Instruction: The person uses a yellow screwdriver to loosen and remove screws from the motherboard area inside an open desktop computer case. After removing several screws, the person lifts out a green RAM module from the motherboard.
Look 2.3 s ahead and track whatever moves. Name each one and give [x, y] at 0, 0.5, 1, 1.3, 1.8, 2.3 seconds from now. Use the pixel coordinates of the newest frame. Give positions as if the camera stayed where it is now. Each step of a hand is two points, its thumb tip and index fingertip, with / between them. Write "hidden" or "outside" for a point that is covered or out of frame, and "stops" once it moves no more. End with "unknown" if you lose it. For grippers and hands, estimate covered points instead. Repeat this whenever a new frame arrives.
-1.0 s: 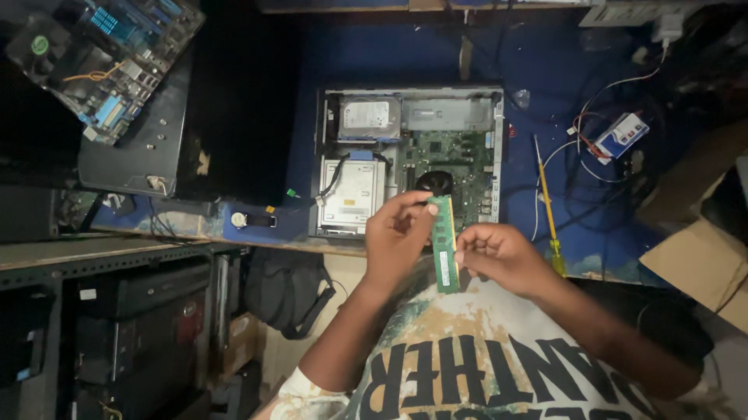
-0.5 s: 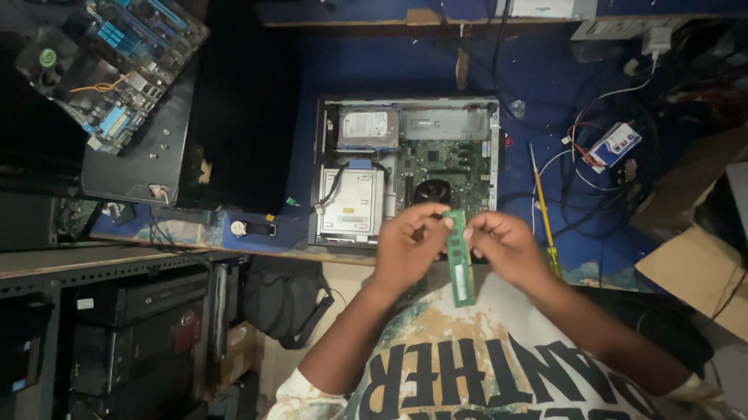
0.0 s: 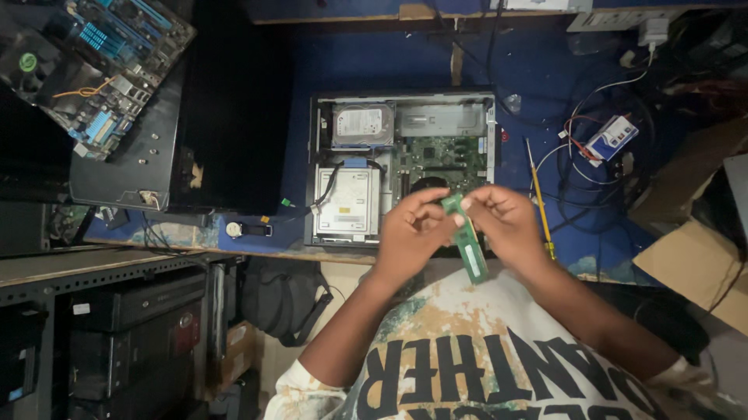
green RAM module: [465, 239] [421, 202] [460, 202] [448, 192] [460, 209] [451, 202]
left hand: [455, 222]/[449, 197] [400, 189]/[393, 175] [440, 227]/[441, 227] [434, 243]/[439, 236] [454, 251]/[451, 256] [444, 245]/[449, 238]
right hand: [469, 206]/[464, 207] [464, 222]/[465, 218] [462, 224]/[461, 213] [461, 231]/[460, 226] [478, 200]/[474, 199] [466, 204]/[463, 204]

